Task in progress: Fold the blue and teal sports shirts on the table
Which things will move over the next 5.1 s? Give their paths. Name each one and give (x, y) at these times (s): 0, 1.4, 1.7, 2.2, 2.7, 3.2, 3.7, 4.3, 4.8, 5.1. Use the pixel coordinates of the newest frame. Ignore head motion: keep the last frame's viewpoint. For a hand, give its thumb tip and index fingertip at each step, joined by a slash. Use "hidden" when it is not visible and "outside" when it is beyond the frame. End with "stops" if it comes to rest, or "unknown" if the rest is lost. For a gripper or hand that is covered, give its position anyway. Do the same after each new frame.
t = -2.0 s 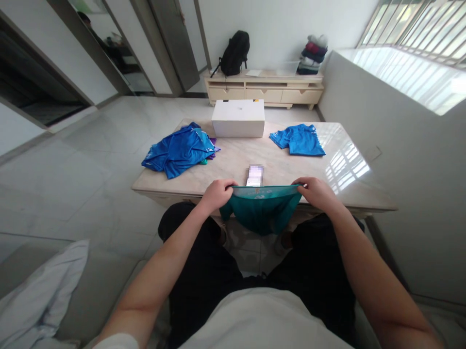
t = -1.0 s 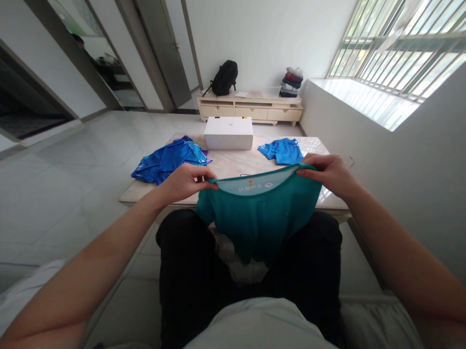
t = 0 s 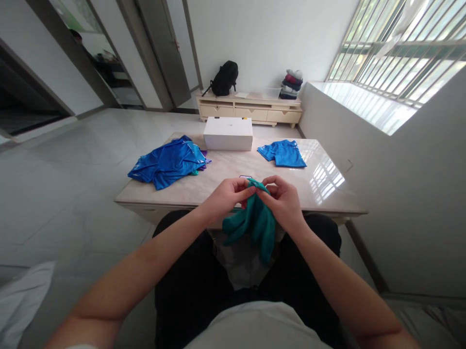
teal sports shirt: (253, 221) (246, 229) (244, 231) (245, 241) (257, 227) (243, 225) (237, 236) (249, 233) (242, 233) (237, 237)
left hand: (259, 188)/(254, 194) (257, 198)/(252, 202) (253, 202)/(252, 201) (251, 221)/(254, 220) (243, 197)/(246, 196) (246, 201)/(252, 200) (243, 203)/(249, 203) (233, 206)/(240, 205) (237, 209)/(245, 210) (238, 210)/(246, 212)
right hand: (256, 189)/(263, 188) (256, 204)/(249, 189) (253, 218)/(246, 192) (265, 207)/(252, 201) (266, 200)/(267, 195) (259, 213)/(255, 207) (250, 234)/(253, 227) (267, 230)/(272, 228) (260, 235)/(250, 223) (256, 232)/(246, 233)

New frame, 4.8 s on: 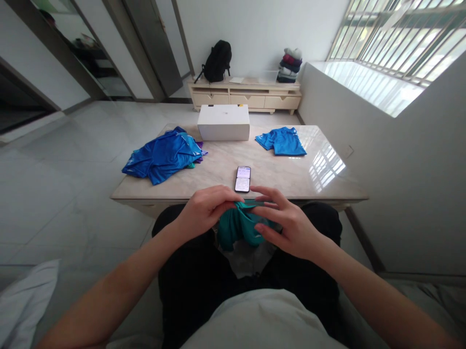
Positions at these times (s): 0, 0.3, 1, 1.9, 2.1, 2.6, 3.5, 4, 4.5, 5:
teal sports shirt: (240, 227) (235, 232) (237, 233) (238, 232) (246, 224) (247, 222) (277, 211) (311, 73) (354, 67) (298, 154)
left hand: (234, 202)/(243, 203) (235, 203)/(244, 205) (225, 210)/(234, 211) (241, 205)/(243, 202) (245, 199)/(246, 194) (249, 189)/(252, 185) (252, 189)/(253, 190) outside (314, 92)/(307, 94) (285, 150)/(285, 151)
right hand: (259, 228)/(249, 217) (256, 225)/(244, 227) (255, 240)/(261, 244) (245, 226)/(248, 212) (260, 208)/(261, 190) (255, 206)/(257, 195) (281, 190)/(283, 186) outside (362, 83)/(357, 85) (315, 155)/(311, 153)

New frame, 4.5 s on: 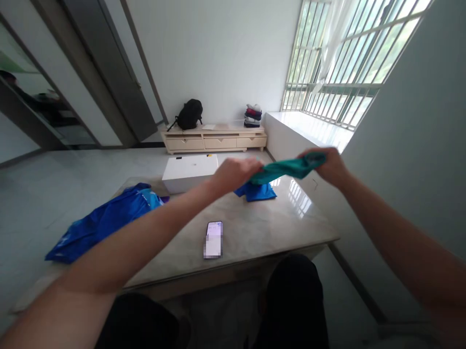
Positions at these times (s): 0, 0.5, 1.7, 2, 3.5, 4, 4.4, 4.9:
teal sports shirt: (284, 171) (264, 224) (258, 203) (255, 184) (252, 188) stops
blue sports shirt with white print: (102, 221) (102, 221) (102, 221) (102, 221) (113, 227) outside outside outside
left hand: (263, 171)/(259, 169) (255, 207)/(255, 207) (249, 184)/(252, 179) (250, 171)/(246, 159) (123, 246)/(110, 258) outside/(168, 337) outside outside
right hand: (300, 162)/(298, 162) (283, 209)/(280, 206) (266, 181)/(268, 181) (262, 167)/(267, 163) (285, 253)/(287, 251) unknown

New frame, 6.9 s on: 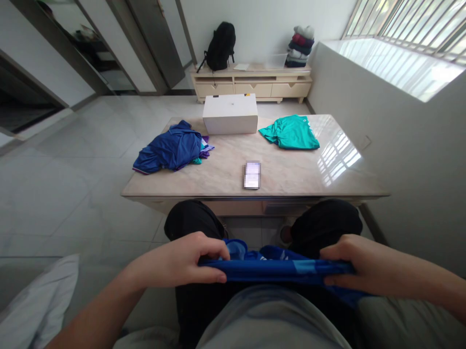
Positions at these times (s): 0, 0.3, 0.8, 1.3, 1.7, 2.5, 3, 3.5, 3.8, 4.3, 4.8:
blue sports shirt with white print: (273, 268) (289, 237) (310, 210) (282, 264) (263, 262) (271, 251) (268, 236) (293, 264) (289, 295) (277, 271) (275, 265)
left hand: (228, 280)/(226, 272) (222, 249)/(213, 248) (220, 216)/(215, 215) (233, 267)/(227, 281) (220, 257)/(217, 269) unknown
right hand: (327, 271)/(340, 269) (355, 219)/(346, 214) (399, 193)/(385, 189) (341, 287)/(322, 259) (272, 286)/(266, 272) (303, 254)/(310, 251) (327, 232)/(318, 219) (361, 277)/(359, 288) (350, 313)/(344, 324) (289, 257)/(285, 258) (280, 256)/(274, 221)

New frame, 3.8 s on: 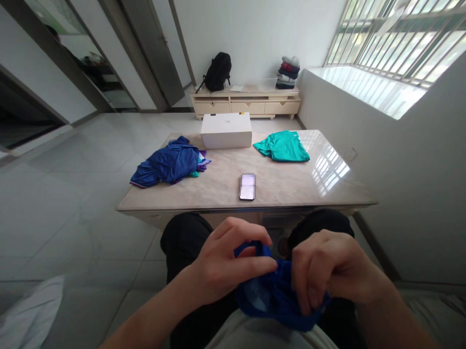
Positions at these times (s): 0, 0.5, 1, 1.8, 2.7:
blue sports shirt with white print: (277, 294) (267, 274) (266, 269) (264, 257) (263, 240)
left hand: (257, 257)/(277, 264) (261, 249)/(274, 256) (261, 252)/(246, 210) (243, 252)/(244, 247) (254, 244)/(250, 231)
right hand: (325, 302)/(322, 315) (278, 262)/(275, 261) (271, 262)/(266, 228) (276, 240)/(275, 236) (275, 223)/(275, 220)

